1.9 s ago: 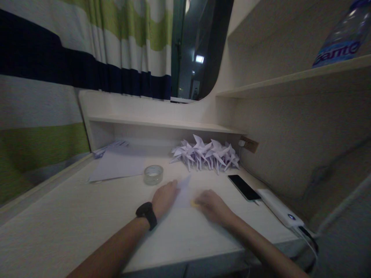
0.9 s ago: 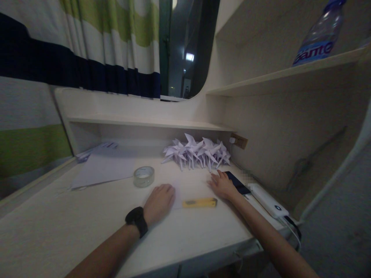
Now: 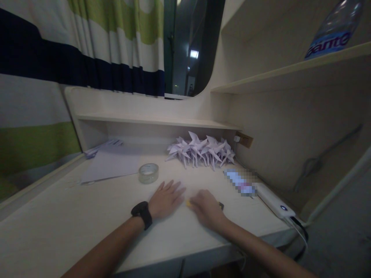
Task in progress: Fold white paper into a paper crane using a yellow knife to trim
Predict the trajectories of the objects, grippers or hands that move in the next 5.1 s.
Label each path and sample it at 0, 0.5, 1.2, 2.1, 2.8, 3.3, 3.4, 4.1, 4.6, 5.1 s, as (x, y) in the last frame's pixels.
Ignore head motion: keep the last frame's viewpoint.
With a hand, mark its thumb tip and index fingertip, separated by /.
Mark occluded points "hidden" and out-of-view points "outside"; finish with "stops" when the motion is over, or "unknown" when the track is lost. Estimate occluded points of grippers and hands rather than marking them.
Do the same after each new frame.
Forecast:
yellow utility knife: (202, 205) (203, 207) (202, 208) (202, 212) (201, 213) (197, 212) (197, 213) (202, 216) (218, 204) (218, 204)
white paper strip: (180, 195) (180, 197) (178, 197) (177, 198) (175, 198) (175, 198) (175, 198) (175, 200) (171, 195) (168, 203)
left hand: (183, 199)/(186, 189) (182, 198)/(186, 189) (177, 200)/(182, 190) (178, 200)/(180, 189) (175, 203)/(179, 192) unknown
right hand: (193, 206)/(192, 206) (194, 208)/(193, 209) (191, 209)/(190, 209) (193, 211)/(192, 211) (191, 213)/(190, 214) (187, 213)/(187, 215) (187, 215)/(188, 217) (194, 220)/(193, 220) (211, 206)/(208, 204) (211, 206)/(210, 208)

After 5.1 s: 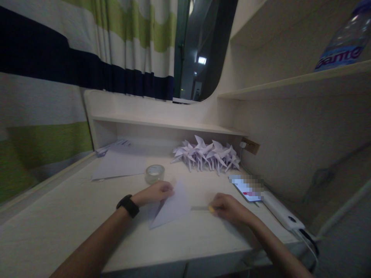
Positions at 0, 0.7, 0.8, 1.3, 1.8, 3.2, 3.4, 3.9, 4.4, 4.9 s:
yellow utility knife: (223, 210) (225, 209) (225, 209) (225, 209) (225, 209) (223, 209) (217, 206) (206, 209) stops
white paper strip: (173, 205) (171, 190) (172, 187) (161, 192) (165, 207) (172, 205) (172, 205) (172, 205) (171, 201) (171, 202)
left hand: (174, 194)/(169, 198) (160, 175)/(162, 181) (156, 171)/(158, 178) (157, 170)/(160, 187) (154, 180)/(165, 184) (173, 203)/(171, 203) (174, 202)/(173, 199) (172, 201)/(171, 201) (185, 208)/(192, 198) (185, 209)/(191, 199)
right hand: (216, 211)/(214, 214) (193, 204)/(191, 176) (197, 201)/(192, 177) (191, 200)/(189, 176) (188, 196)/(188, 197) (219, 211)/(214, 207) (213, 207)/(208, 203) (202, 211)/(196, 206) (199, 214)/(195, 206) (197, 213)/(194, 210)

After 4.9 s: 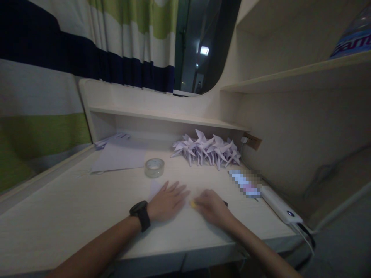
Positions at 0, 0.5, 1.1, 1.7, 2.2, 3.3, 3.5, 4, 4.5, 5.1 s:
yellow utility knife: (206, 204) (204, 205) (208, 210) (206, 211) (206, 212) (202, 216) (202, 217) (216, 211) (216, 211) (221, 205)
white paper strip: (171, 195) (170, 196) (170, 197) (168, 199) hidden hidden (172, 202) (176, 204) (171, 203) (164, 186)
right hand: (196, 206)/(194, 203) (195, 208)/(191, 205) (197, 211)/(196, 213) (194, 210)/(193, 212) (195, 212)/(192, 214) (189, 217)/(188, 217) (191, 219)/(188, 218) (206, 214)/(202, 213) (207, 215)/(203, 213) (212, 204)/(211, 208)

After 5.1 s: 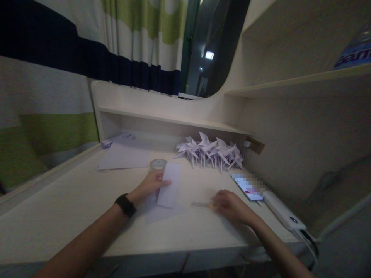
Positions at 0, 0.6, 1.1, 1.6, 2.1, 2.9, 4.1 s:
yellow utility knife: (224, 207) (227, 209) (227, 209) (227, 209) (227, 209) (227, 209) (238, 218)
white paper strip: (169, 185) (167, 202) (163, 196) (168, 189) (181, 177) (183, 166) (214, 200)
folded white paper triangle: (161, 211) (161, 211) (161, 211) (161, 211) (168, 200) (173, 194) (195, 176)
left hand: (174, 182)/(174, 178) (176, 184)/(172, 189) (171, 178)/(169, 179) (171, 175)/(170, 173) (176, 235)/(186, 225) (169, 225)/(176, 210) (188, 186)/(190, 184)
right hand: (214, 206)/(213, 210) (173, 192)/(177, 200) (173, 237)/(171, 238) (175, 193)/(178, 191) (188, 179)/(188, 186) (190, 167)/(190, 168) (226, 201)/(226, 209)

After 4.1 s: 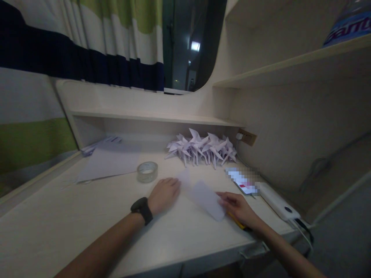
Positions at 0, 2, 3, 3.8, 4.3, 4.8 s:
yellow utility knife: (234, 217) (219, 190) stops
white paper strip: (208, 200) (169, 180) (172, 174) (167, 193) (168, 193) (173, 197)
left hand: (180, 189)/(182, 185) (160, 175)/(156, 183) (166, 178)/(165, 177) (168, 188)/(168, 182) (173, 188)/(168, 184) (167, 180)/(167, 176)
right hand: (220, 200)/(221, 208) (183, 173)/(182, 173) (181, 177)/(181, 174) (182, 187)/(182, 184) (175, 183)/(173, 173) (171, 185)/(169, 184)

